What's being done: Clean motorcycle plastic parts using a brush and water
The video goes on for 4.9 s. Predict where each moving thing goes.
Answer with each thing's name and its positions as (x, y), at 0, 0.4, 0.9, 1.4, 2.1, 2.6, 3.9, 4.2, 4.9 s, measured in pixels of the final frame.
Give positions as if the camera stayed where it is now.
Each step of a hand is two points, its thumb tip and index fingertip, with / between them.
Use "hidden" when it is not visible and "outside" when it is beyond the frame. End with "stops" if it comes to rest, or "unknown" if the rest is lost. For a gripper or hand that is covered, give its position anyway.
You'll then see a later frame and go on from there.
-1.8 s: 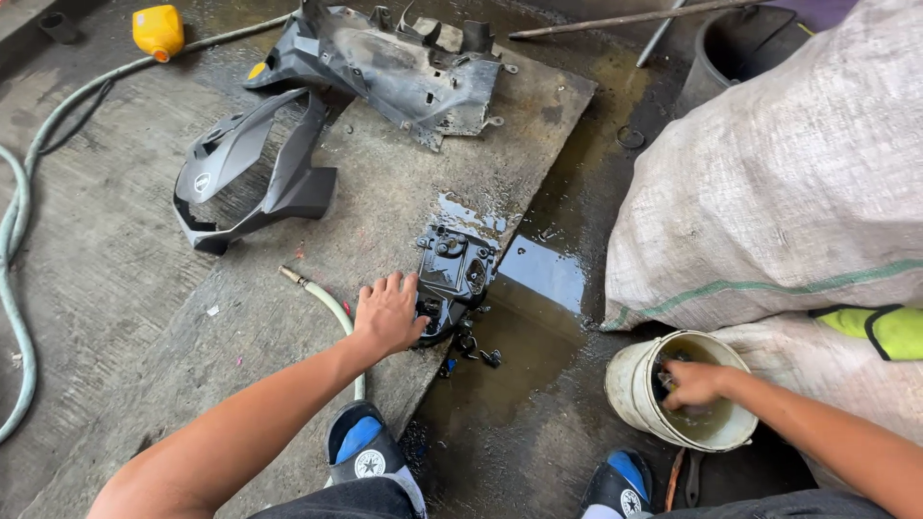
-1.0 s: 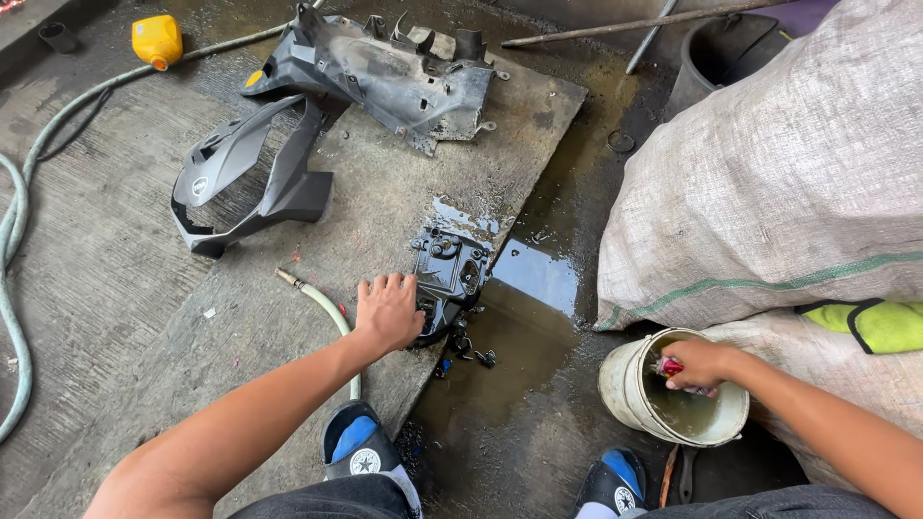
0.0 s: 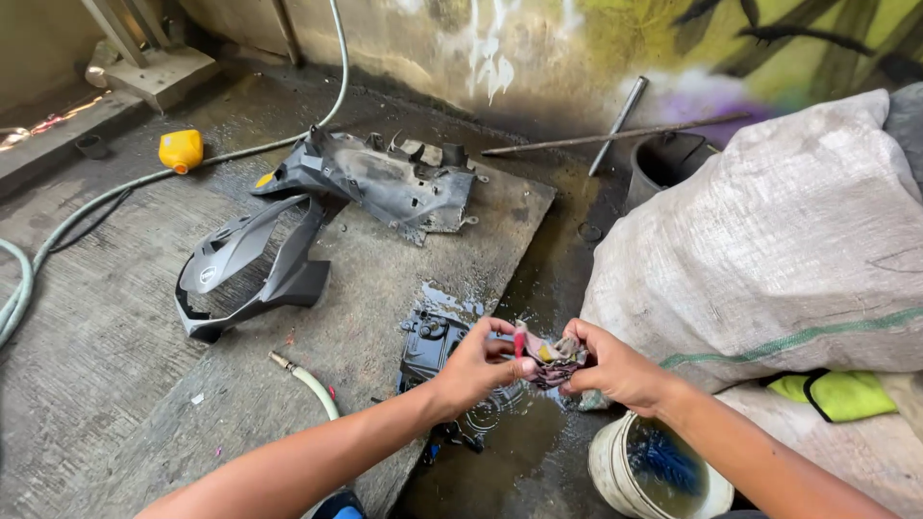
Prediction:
pink and red rag: (549, 358) (535, 351) (520, 357) (541, 362) (535, 359) (541, 363) (515, 360) (522, 351) (474, 359)
glossy black plastic motorcycle part: (433, 353) (433, 353) (433, 353) (433, 353) (433, 353) (433, 353) (433, 353) (433, 353) (413, 341)
left hand: (532, 366)/(516, 333) (506, 330)/(502, 306) (509, 313)/(492, 301) (557, 393)/(544, 361) (517, 363)/(520, 363) (505, 347)/(503, 328) (503, 347)/(512, 349) (506, 337)/(510, 335) (431, 398)/(401, 388)
right hand: (564, 385)/(566, 354) (558, 398)/(564, 329) (538, 379)/(541, 378) (549, 379)/(542, 364) (557, 357)/(544, 346) (541, 357)/(540, 329) (525, 380)/(526, 334) (534, 354)/(527, 340) (470, 369)/(472, 346)

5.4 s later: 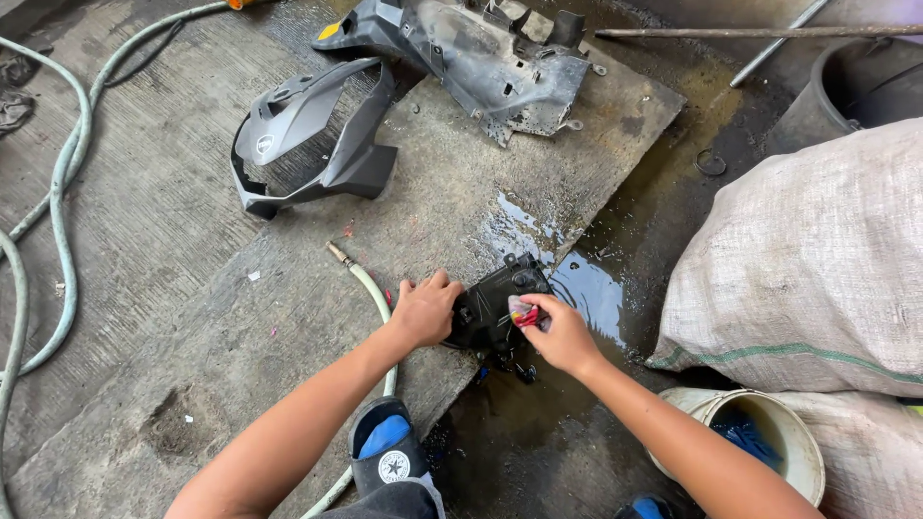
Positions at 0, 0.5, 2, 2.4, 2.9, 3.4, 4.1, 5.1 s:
pink and red rag: (525, 311) (477, 302) (477, 296) (483, 298) (491, 308) (500, 309) (497, 308) (496, 276)
left hand: (446, 314)/(454, 292) (459, 340)/(453, 291) (459, 335)/(453, 290) stops
right hand: (526, 332)/(519, 302) (490, 313)/(473, 295) (488, 309)/(469, 297) (490, 297)/(471, 290) (504, 311)/(486, 305) (509, 310)/(494, 307) (506, 310)/(492, 303) (505, 282)/(498, 276)

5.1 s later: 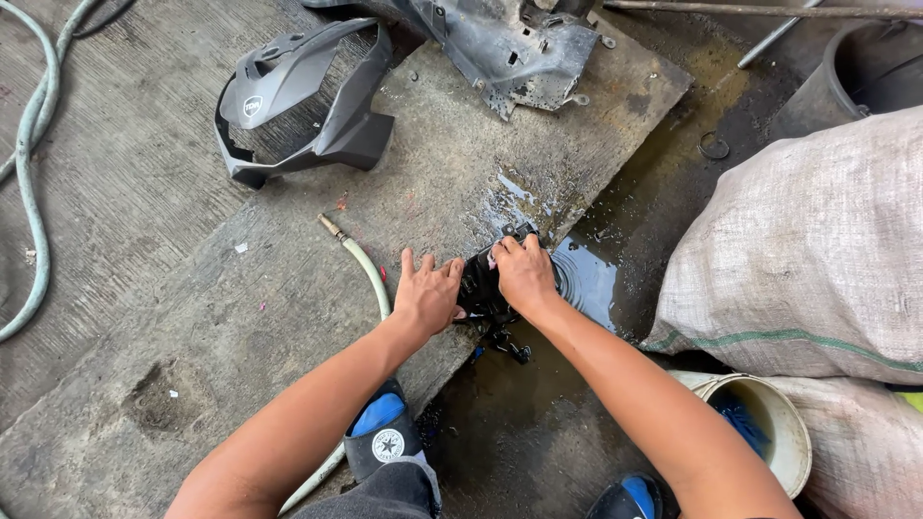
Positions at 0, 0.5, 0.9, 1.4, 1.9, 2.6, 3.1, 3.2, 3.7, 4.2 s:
pink and red rag: (495, 255) (500, 290) (484, 279) (481, 271) (519, 282) (505, 256) (498, 309) (499, 310) (505, 314) (530, 312)
right hand: (504, 261)/(496, 255) (512, 290)/(497, 295) (497, 287)/(478, 276) (495, 275)/(476, 266) (529, 288)/(514, 278) (518, 260)/(504, 250) (518, 303)/(501, 302) (516, 309)/(500, 308) (515, 310)/(500, 308) (537, 313)/(531, 310)

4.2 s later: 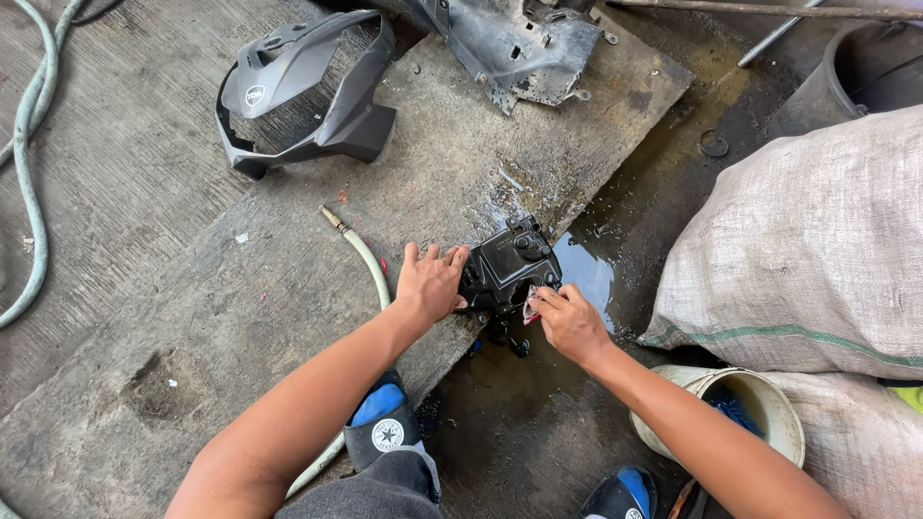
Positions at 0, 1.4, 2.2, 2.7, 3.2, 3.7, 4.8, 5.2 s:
pink and red rag: (531, 306) (525, 282) (571, 252) (514, 242) (527, 201) (507, 208) (520, 206) (520, 224)
right hand: (538, 307)/(532, 303) (534, 288)/(520, 279) (565, 254)/(567, 243) (518, 251)/(517, 235) (522, 214)/(527, 206) (506, 215)/(510, 201) (505, 219)/(515, 204) (523, 228)/(509, 216)

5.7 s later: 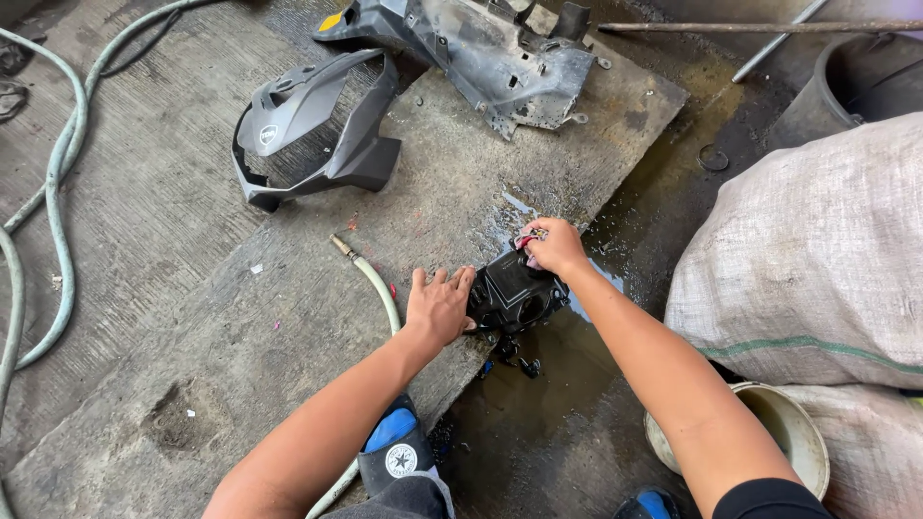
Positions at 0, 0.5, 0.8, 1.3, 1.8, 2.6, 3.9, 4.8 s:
pink and red rag: (531, 242) (529, 240) (529, 239) (535, 242) (520, 236) (543, 242) (549, 309) (545, 312)
right hand: (524, 250)/(519, 238) (530, 245)/(529, 241) (532, 244)/(533, 242) (535, 247)/(534, 240) (527, 244)/(526, 241) (532, 245)/(531, 233) (551, 314)/(543, 310) (553, 322)/(543, 318)

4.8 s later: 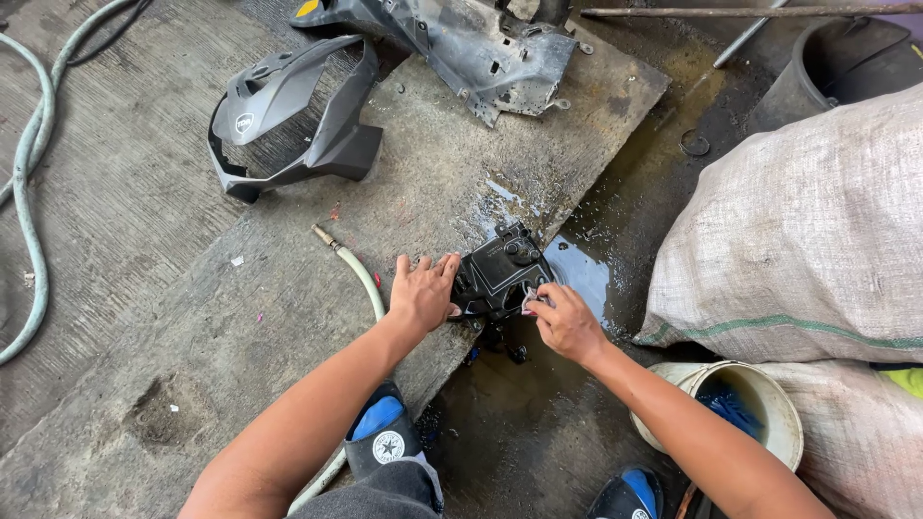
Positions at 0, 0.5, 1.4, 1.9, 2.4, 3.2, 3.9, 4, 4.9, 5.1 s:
pink and red rag: (531, 301) (527, 303) (492, 280) (489, 280) (487, 281) (485, 299) (498, 294) (497, 294) (466, 258) (465, 250)
glossy black plastic motorcycle part: (498, 274) (497, 272) (493, 259) stops
left hand: (455, 311)/(451, 254) (456, 311)/(452, 253) (445, 322)/(447, 265) (441, 320)/(447, 264) (439, 318)/(445, 263) (429, 303)/(446, 260) stops
right hand: (539, 311)/(529, 308) (536, 311)/(525, 313) (498, 292)/(484, 283) (495, 291)/(482, 283) (490, 293)/(479, 282) (486, 316)/(480, 296) (501, 312)/(493, 289) (499, 312)/(493, 289) (468, 266)/(458, 259) (466, 256)/(458, 253)

